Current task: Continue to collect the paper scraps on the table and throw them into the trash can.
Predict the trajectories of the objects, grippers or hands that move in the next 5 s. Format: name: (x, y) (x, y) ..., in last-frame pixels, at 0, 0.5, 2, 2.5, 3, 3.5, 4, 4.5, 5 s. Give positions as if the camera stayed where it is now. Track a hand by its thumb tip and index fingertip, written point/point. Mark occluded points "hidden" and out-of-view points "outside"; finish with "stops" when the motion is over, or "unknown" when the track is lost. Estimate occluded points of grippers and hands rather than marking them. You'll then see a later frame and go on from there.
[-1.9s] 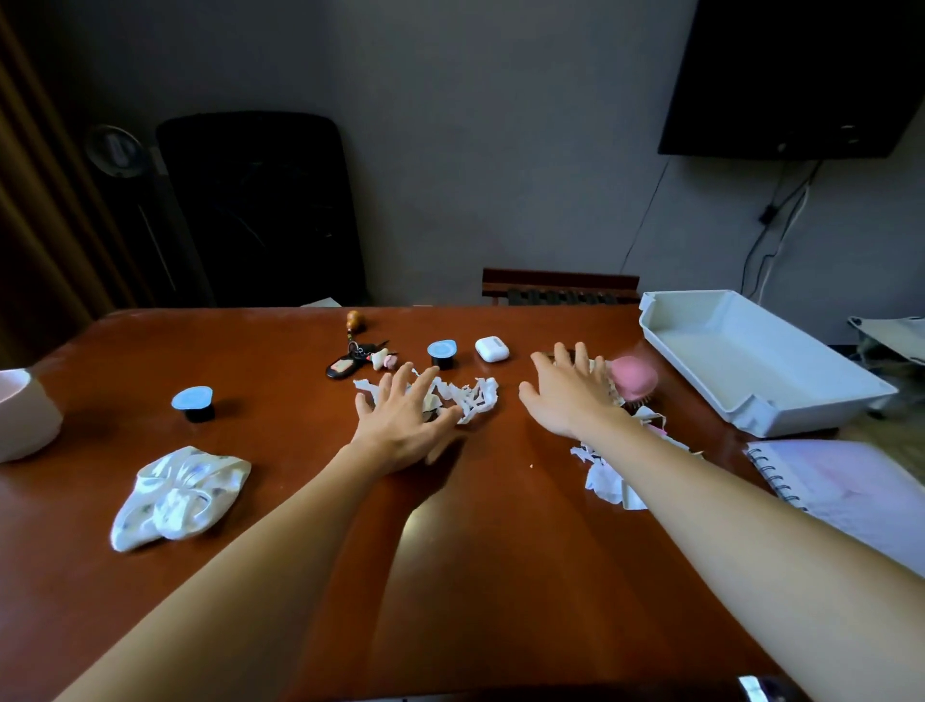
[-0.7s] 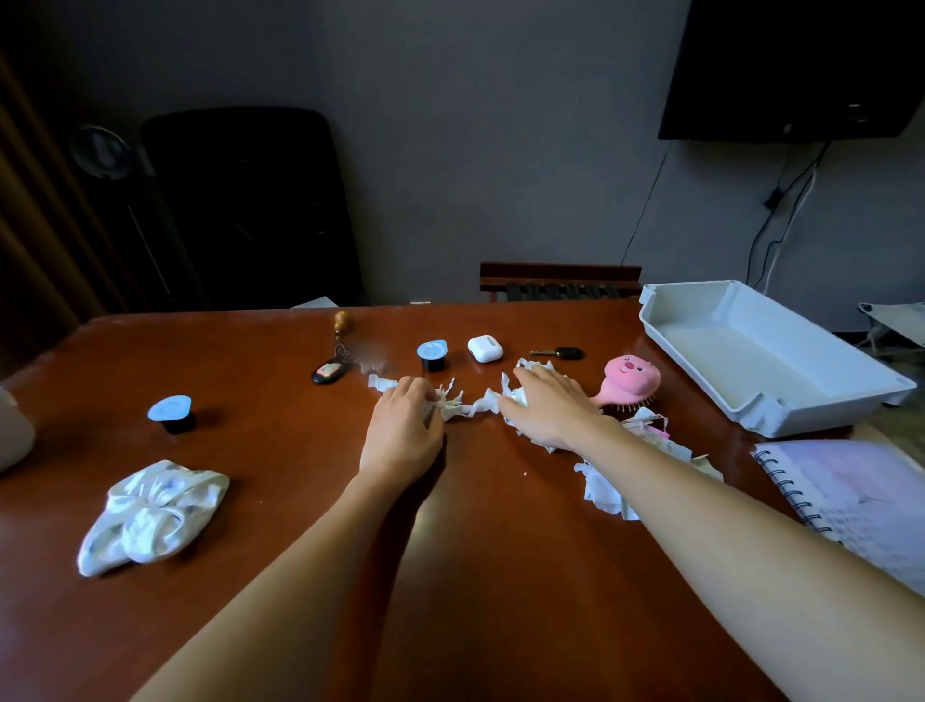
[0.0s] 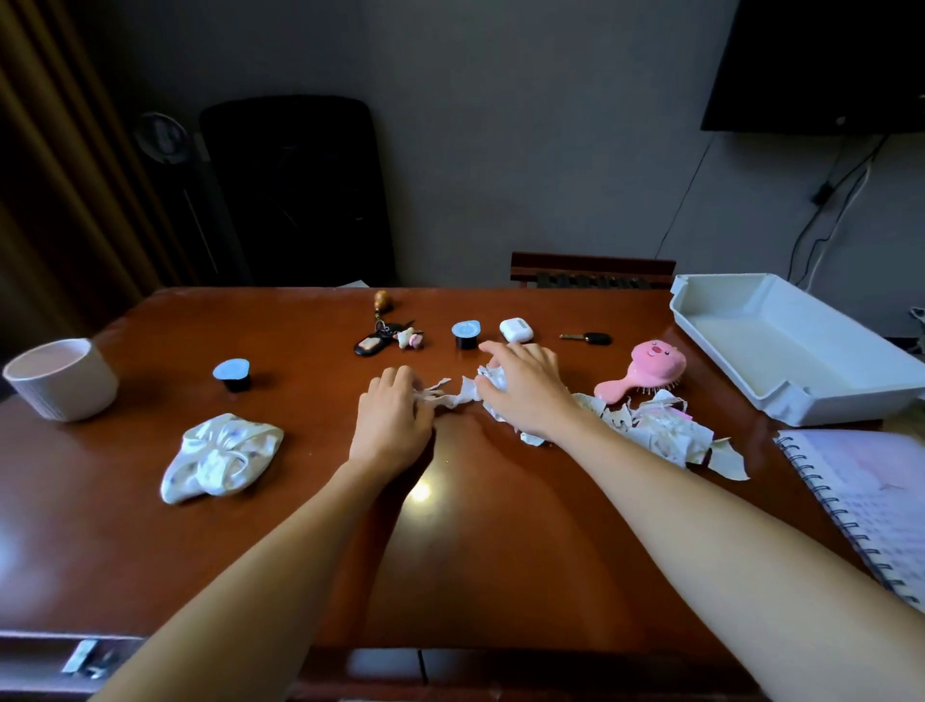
bunch of crumpled white paper scraps: (494, 384) (504, 404) (486, 420) (475, 430) (465, 444) (475, 455) (487, 451) (460, 457) (461, 453)
left hand: (425, 396)/(422, 385) (443, 397)/(433, 392) (454, 417)/(443, 378) (467, 407)/(453, 380) (448, 404)/(439, 398) (441, 408)/(436, 399) (441, 405)/(437, 396) (452, 401)/(434, 399) (444, 405)/(432, 390)
right hand: (481, 371)/(481, 345) (491, 413)/(513, 357) (499, 407)/(508, 389) (494, 403)/(492, 393) (501, 394)/(509, 394) (506, 395)/(516, 391) (521, 390)/(528, 389) (494, 407)/(505, 405) (494, 407)/(509, 399)

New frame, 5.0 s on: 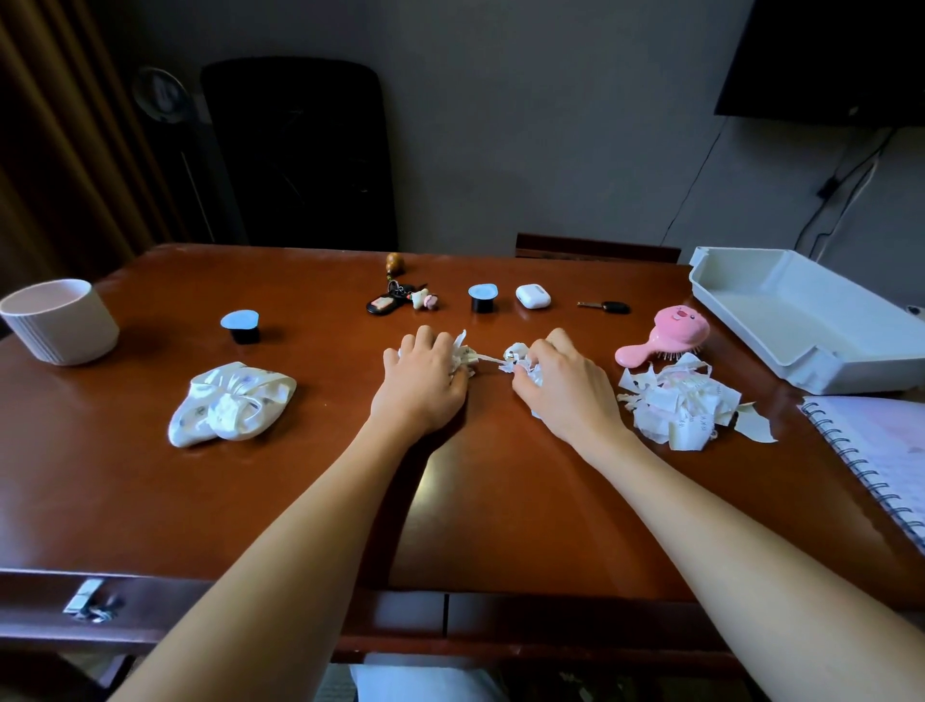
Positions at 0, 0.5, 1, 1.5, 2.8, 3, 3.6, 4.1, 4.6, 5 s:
bunch of shredded white paper strips: (461, 356) (459, 352) (462, 344) (421, 325) outside outside outside outside outside outside
bunch of crumpled white paper scraps: (525, 363) (519, 366) (533, 366) (523, 353) outside outside outside outside outside outside
left hand: (465, 361)/(451, 347) (467, 361)/(448, 354) (458, 361)/(448, 347) (422, 350)/(409, 333) outside outside outside outside outside outside
right hand: (517, 364)/(531, 357) (512, 365)/(522, 364) (522, 361)/(531, 353) (512, 333)/(522, 335) outside outside outside outside outside outside

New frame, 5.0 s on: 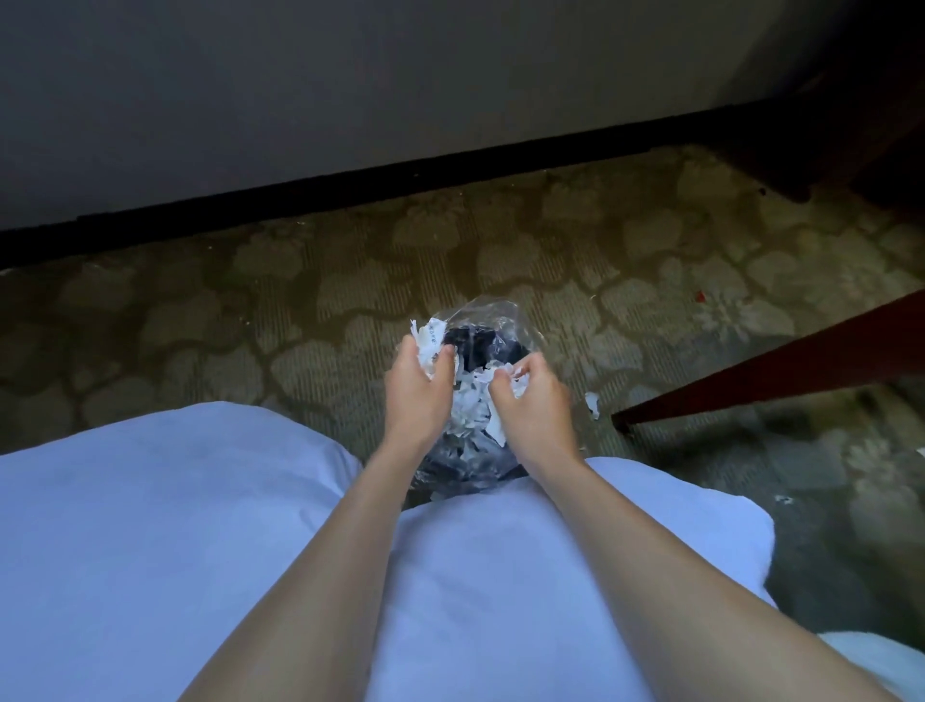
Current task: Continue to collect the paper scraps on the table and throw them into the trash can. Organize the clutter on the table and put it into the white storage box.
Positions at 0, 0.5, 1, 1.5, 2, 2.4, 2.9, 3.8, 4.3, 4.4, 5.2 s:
bunch of crumpled white paper scraps: (507, 391) (504, 361) hidden hidden hidden hidden hidden hidden hidden hidden hidden
left hand: (446, 344)/(442, 349) (464, 355)/(459, 362) (467, 364)/(461, 366) (433, 306)/(434, 350) unknown
right hand: (501, 369)/(511, 383) (500, 352)/(497, 371) (510, 363)/(493, 371) (521, 369)/(501, 373) (513, 371)/(495, 374) (542, 376)/(520, 380) (572, 374)/(547, 380) (655, 342)/(616, 355) outside unknown

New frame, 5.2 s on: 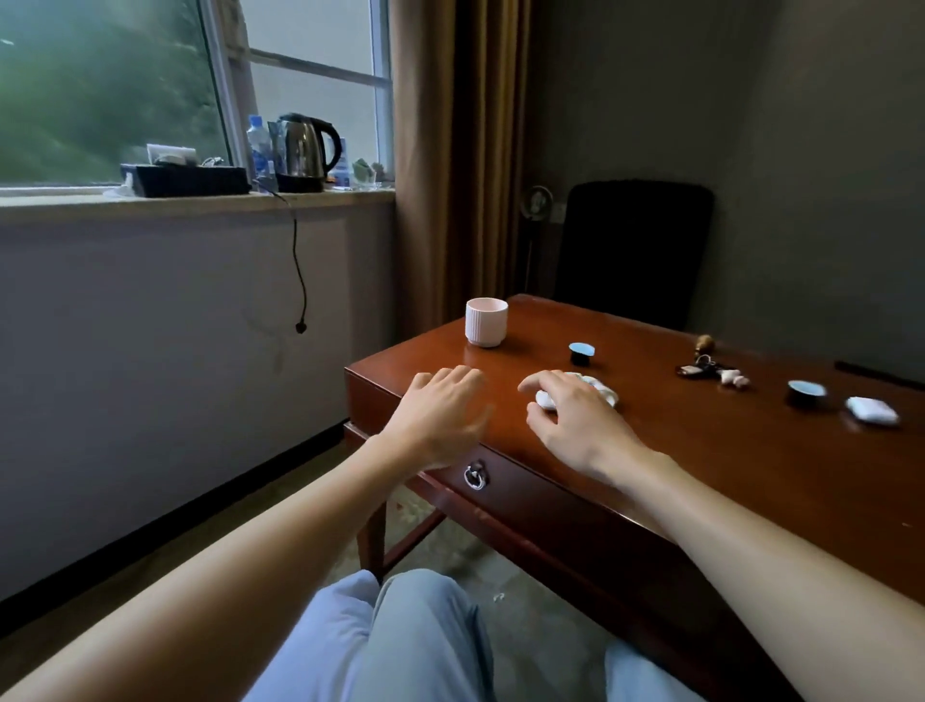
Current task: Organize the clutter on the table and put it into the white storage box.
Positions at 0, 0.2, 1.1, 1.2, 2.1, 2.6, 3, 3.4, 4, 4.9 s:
pile of torn white paper pieces: hidden outside outside outside outside (900, 521) (851, 491) (812, 477) (835, 506) (722, 442)
small pink packet: hidden hidden hidden hidden hidden hidden outside (914, 483) (862, 470) (846, 466)
left hand: (493, 402)/(488, 379) (581, 396)/(575, 375) (896, 470)/(877, 444) outside/(909, 456) outside outside (899, 507)/(891, 481) (833, 474)/(840, 452) (804, 449)/(826, 454) (742, 432)/(779, 412)
right hand: (530, 403)/(519, 390) (615, 415)/(601, 399) outside outside outside outside outside outside/(914, 477) (909, 513)/(882, 490) (901, 483)/(883, 441)

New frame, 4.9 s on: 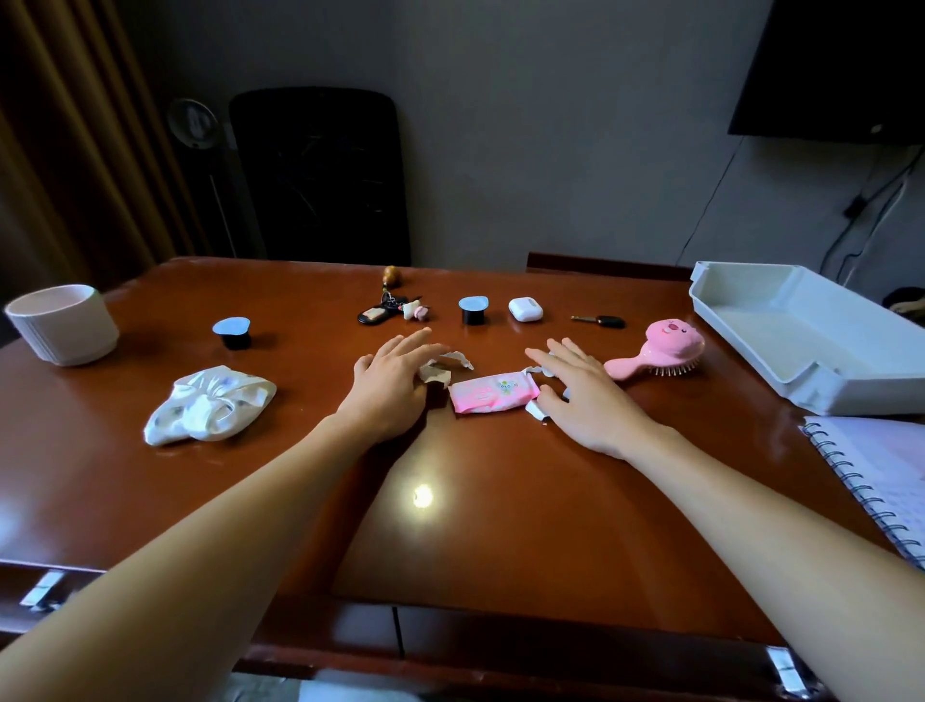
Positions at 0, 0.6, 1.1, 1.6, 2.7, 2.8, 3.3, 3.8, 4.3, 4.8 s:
pile of torn white paper pieces: (441, 368) (416, 379) (400, 351) (406, 352) (393, 391) (385, 390) (209, 438) outside outside outside
left hand: (417, 379)/(447, 344) (415, 377)/(407, 361) (416, 364)/(397, 386) (416, 369)/(401, 389) (401, 396)/(382, 425) (395, 396)/(376, 423) (272, 412)/(255, 460) (22, 479)/(17, 531) outside outside
right hand: (541, 385)/(526, 347) (555, 375)/(551, 381) (532, 399)/(533, 380) (539, 392)/(550, 398) (542, 380)/(559, 420) (528, 378)/(548, 421) (388, 394)/(413, 435) (126, 449)/(183, 483) outside outside

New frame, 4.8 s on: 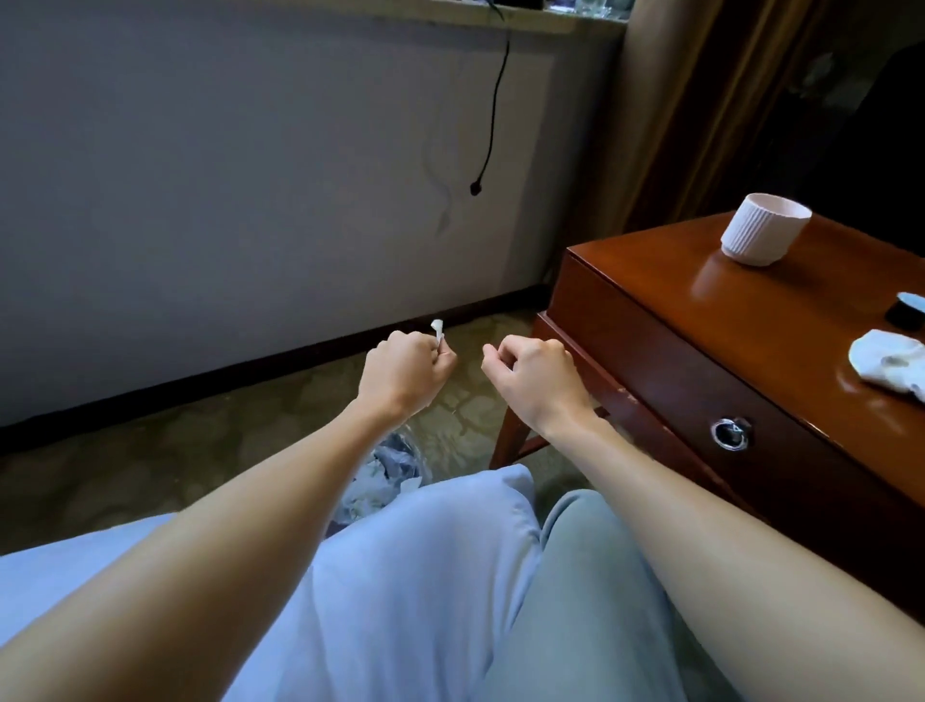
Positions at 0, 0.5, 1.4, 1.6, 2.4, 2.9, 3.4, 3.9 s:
pile of torn white paper pieces: (438, 333) (376, 367) (355, 426) (355, 434) hidden hidden hidden hidden
left hand: (442, 340)/(423, 379) (382, 376)/(367, 409) (353, 427)/(352, 446) (350, 436)/(347, 446) (351, 435)/(354, 442) (352, 439)/(351, 435) (390, 411)/(394, 400) (490, 353)/(492, 334)
right hand: (485, 346)/(502, 378) (418, 373)/(431, 404) (377, 409)/(371, 432) (379, 415)/(369, 435) (372, 437)/(365, 436) (388, 438)/(383, 427) (435, 394)/(430, 370) (546, 356)/(540, 321)

